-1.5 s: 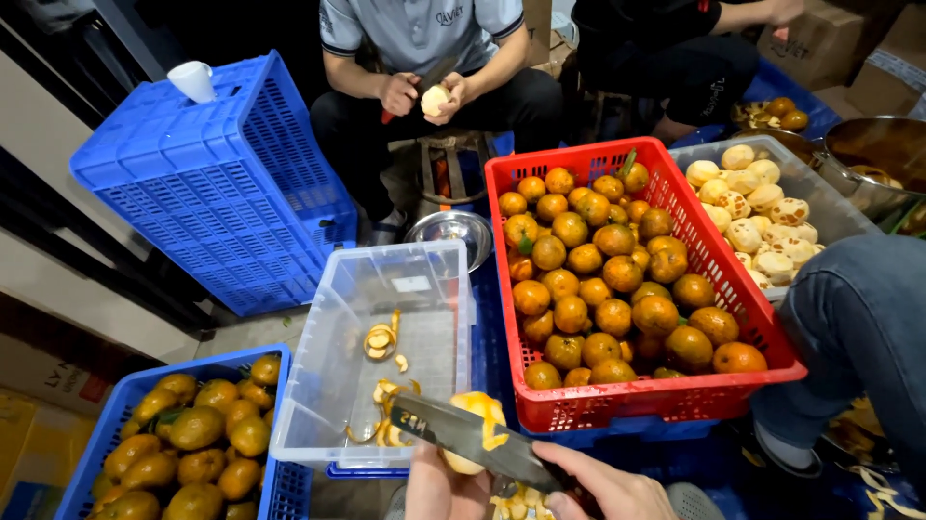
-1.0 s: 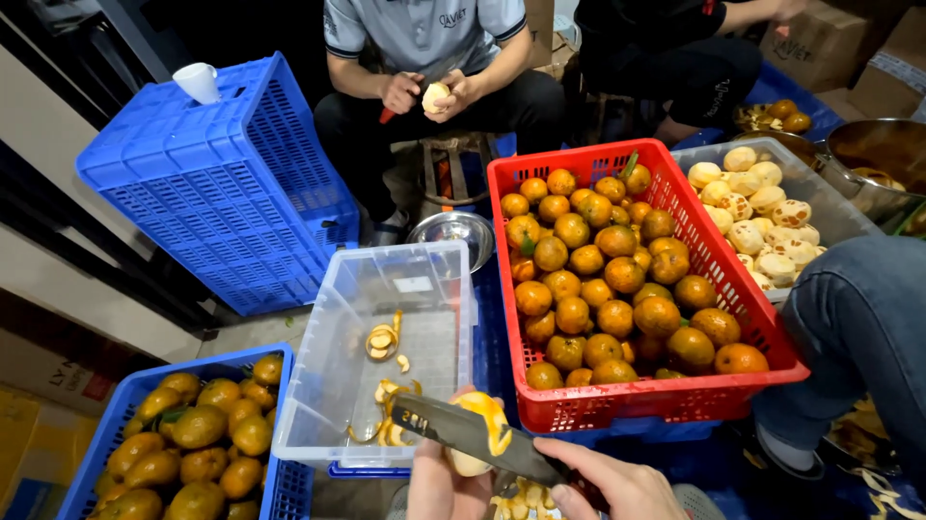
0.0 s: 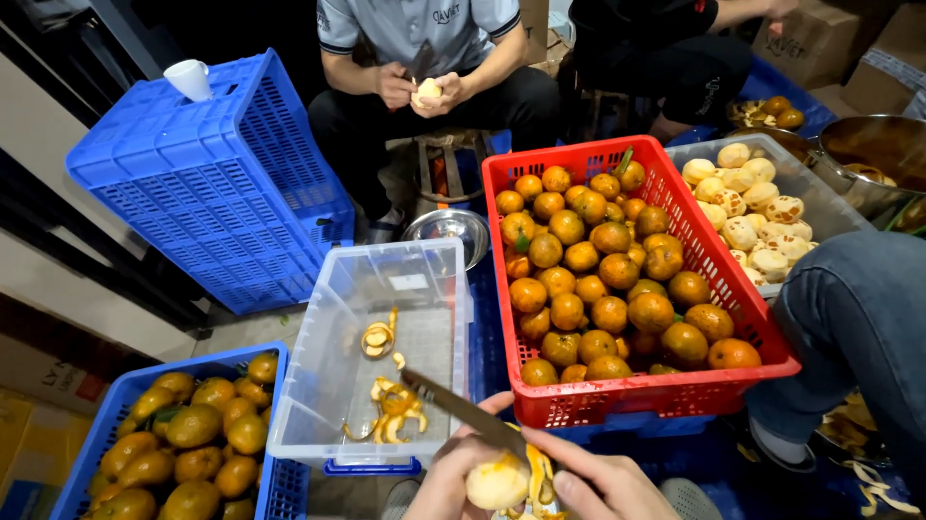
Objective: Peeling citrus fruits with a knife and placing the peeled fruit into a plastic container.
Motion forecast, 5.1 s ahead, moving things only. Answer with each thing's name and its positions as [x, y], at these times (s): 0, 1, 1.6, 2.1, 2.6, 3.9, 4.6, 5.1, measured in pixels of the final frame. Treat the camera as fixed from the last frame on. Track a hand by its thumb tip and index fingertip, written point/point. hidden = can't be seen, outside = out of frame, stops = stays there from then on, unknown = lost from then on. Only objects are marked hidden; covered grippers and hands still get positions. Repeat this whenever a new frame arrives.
kitchen knife: [489, 426] [482, 448] [472, 451] [479, 444] [532, 379] [480, 431] [473, 448] [537, 415]
pale peeled orange: [496, 482] [462, 427] [467, 428] [463, 436] [480, 439] [493, 430] [490, 428] [483, 443]
left hand: [501, 440]/[513, 397] [420, 404]/[450, 407] [434, 406]/[462, 405] [421, 407]/[454, 403] [453, 407]/[482, 392] [475, 404]/[471, 392] [461, 401]/[482, 391] [467, 421]/[486, 394]
right hand: [557, 474]/[524, 426] [552, 496]/[533, 441] [546, 491]/[525, 442] [558, 489]/[532, 442] [578, 435]/[550, 415] [548, 480]/[530, 417] [552, 493]/[529, 422] [575, 442]/[549, 392]

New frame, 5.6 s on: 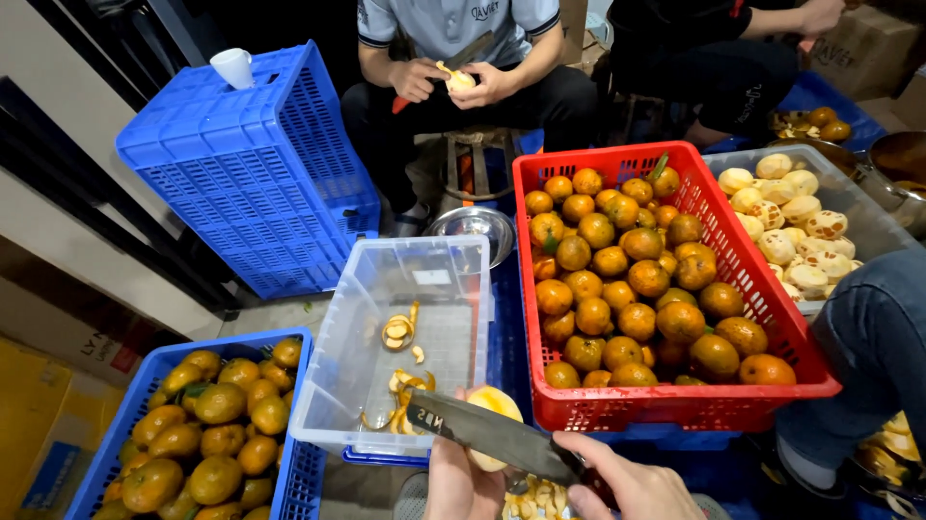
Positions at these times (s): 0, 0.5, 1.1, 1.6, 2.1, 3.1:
kitchen knife: [503, 439] [496, 441] [519, 415] [531, 426] [500, 448] [552, 440]
pale peeled orange: [492, 426] [513, 435] [513, 457] [463, 425] [484, 417] [459, 396]
left hand: [458, 394]/[483, 392] [487, 403]/[492, 406] [490, 402]/[510, 409] [423, 390]/[470, 395] [446, 390]/[486, 401] [442, 375]/[463, 384]
right hand: [579, 496]/[560, 432] [575, 493]/[552, 426] [583, 467]/[551, 415] [587, 484]/[562, 461] [573, 496]/[552, 434] [542, 515]/[528, 458]

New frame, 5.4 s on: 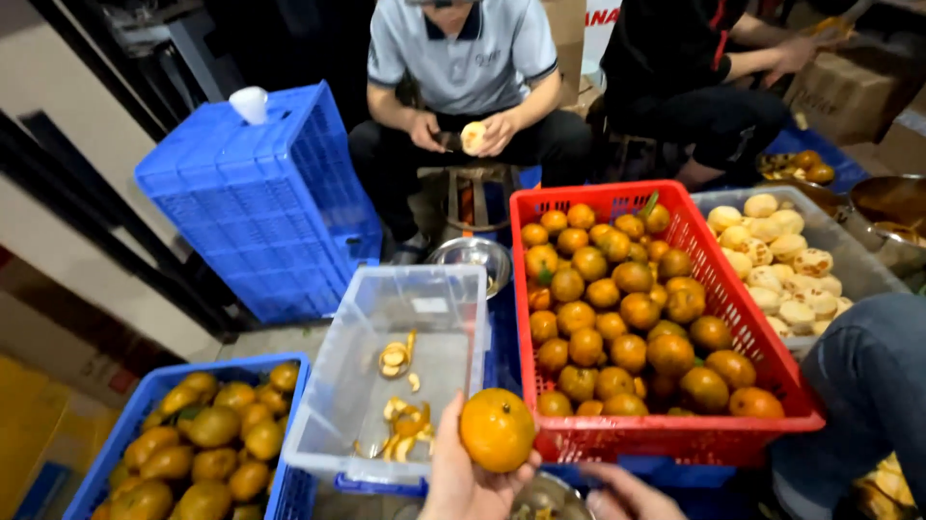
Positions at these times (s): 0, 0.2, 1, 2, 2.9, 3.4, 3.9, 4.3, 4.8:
kitchen knife: hidden [529, 415] [520, 463] [510, 437] [508, 443] [561, 482] [550, 392] [505, 441] [503, 441]
orange with rind: [496, 429] [502, 437] [493, 423] [525, 466] [524, 477] [512, 454] [483, 423] [481, 416] [478, 418]
left hand: [461, 392]/[523, 414] [462, 400]/[515, 409] [460, 396]/[497, 405] [485, 421]/[529, 433] [506, 430]/[535, 423] [532, 483]/[504, 420] [483, 425]/[466, 385] [427, 414]/[480, 403] [429, 409]/[461, 402]

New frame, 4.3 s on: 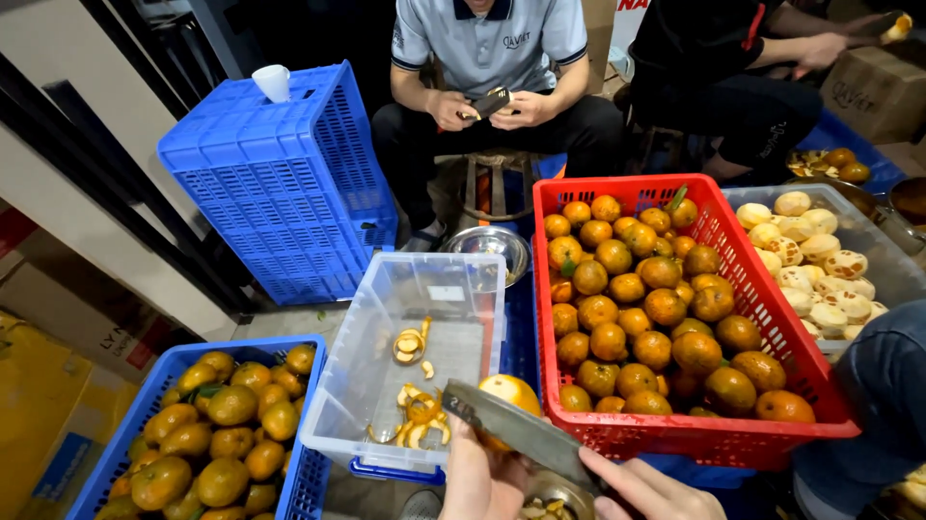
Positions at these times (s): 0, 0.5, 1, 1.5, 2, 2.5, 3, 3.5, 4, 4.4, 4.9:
kitchen knife: [530, 436] [528, 436] [532, 429] [540, 427] [541, 424] [544, 424] [542, 425] [547, 425] [543, 427] [543, 434] [543, 425]
orange with rind: [505, 410] [503, 412] [500, 412] [508, 426] [492, 407] [508, 423] [489, 402] [504, 420] [479, 402] [492, 419] [471, 396]
left hand: [450, 405]/[505, 396] [454, 400]/[485, 395] [463, 399]/[497, 392] [481, 408]/[510, 384] [473, 405]/[487, 390] [491, 411]/[510, 386] [479, 399]/[471, 371] [497, 413]/[497, 385] [449, 396]/[478, 384] [461, 402]/[490, 382] [454, 390]/[483, 383]
right hand: [601, 497]/[587, 447] [598, 495]/[584, 446] [602, 490]/[588, 439] [615, 489]/[595, 442] [616, 486]/[599, 438] [616, 484]/[598, 435] [616, 484]/[598, 435] [620, 486]/[603, 437] [617, 487]/[600, 436] [620, 490]/[601, 443] [621, 484]/[603, 434]

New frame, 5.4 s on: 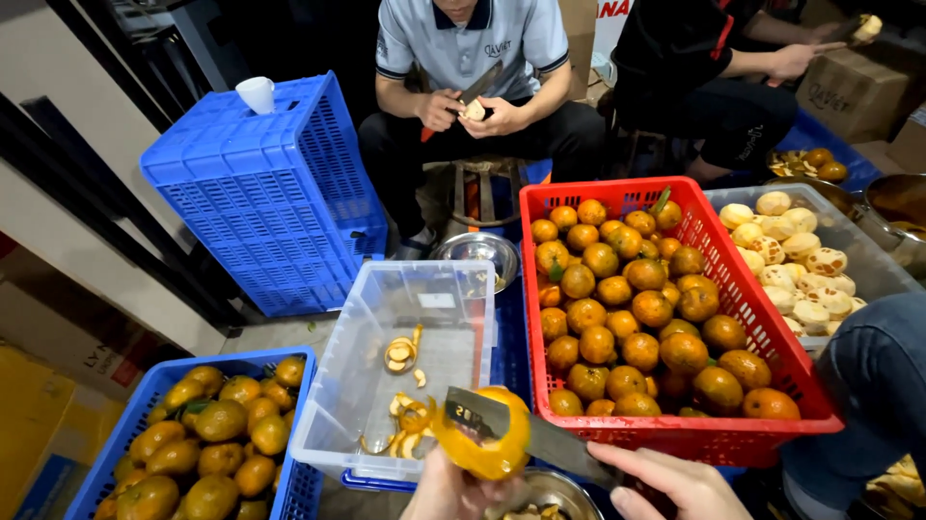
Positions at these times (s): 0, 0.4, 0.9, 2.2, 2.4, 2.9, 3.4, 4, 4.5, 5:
orange with rind: [491, 429] [471, 403] [479, 419] [503, 427] [481, 419] [494, 415] [483, 414] [484, 422] [479, 411] [493, 422]
left hand: [480, 423]/[503, 419] [450, 402]/[467, 387] [466, 414]/[476, 388] [489, 420]/[500, 386] [458, 414]/[483, 383] [475, 410]/[501, 402] [464, 405]/[483, 391] [471, 422]/[491, 397] [459, 393]/[481, 388] [465, 420]/[513, 411]

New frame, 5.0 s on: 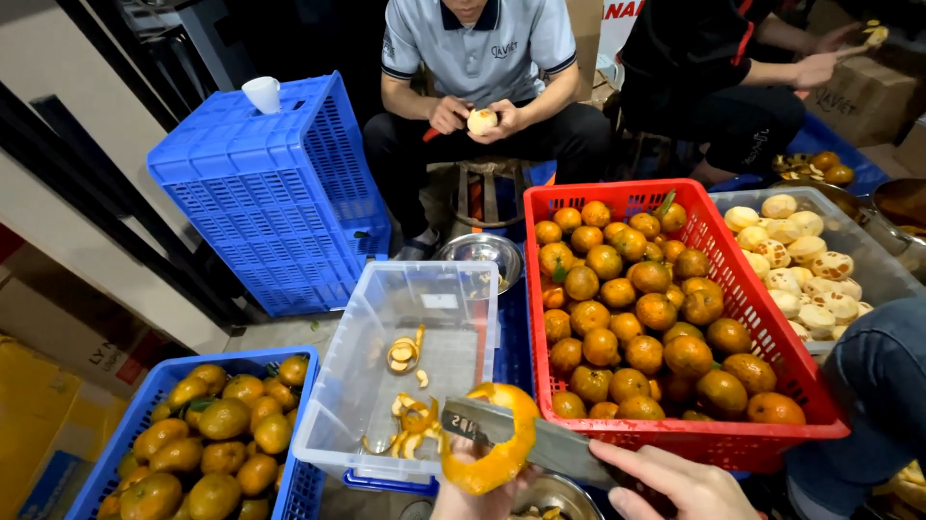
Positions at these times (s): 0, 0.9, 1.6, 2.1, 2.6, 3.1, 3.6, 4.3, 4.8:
kitchen knife: [535, 443] [539, 441] [532, 451] [538, 448] [531, 453] [539, 450] [527, 455] [541, 453] [567, 432]
orange with rind: [498, 425] [504, 432] [496, 422] [492, 429] [503, 425] [492, 431] [505, 424] [501, 434] [529, 418]
left hand: [470, 422]/[518, 414] [475, 450]/[503, 417] [479, 394]/[503, 420] [457, 420]/[499, 390] [466, 401]/[489, 389] [484, 402]/[504, 386] [472, 392]/[518, 408] [482, 412]/[508, 411] [494, 388]/[524, 413]
right hand: [616, 494]/[596, 444] [618, 494]/[597, 448] [611, 495]/[596, 450] [625, 496]/[601, 448] [612, 500]/[595, 449] [628, 499]/[605, 450] [602, 500]/[587, 448] [621, 502]/[599, 455] [648, 478]/[618, 432]

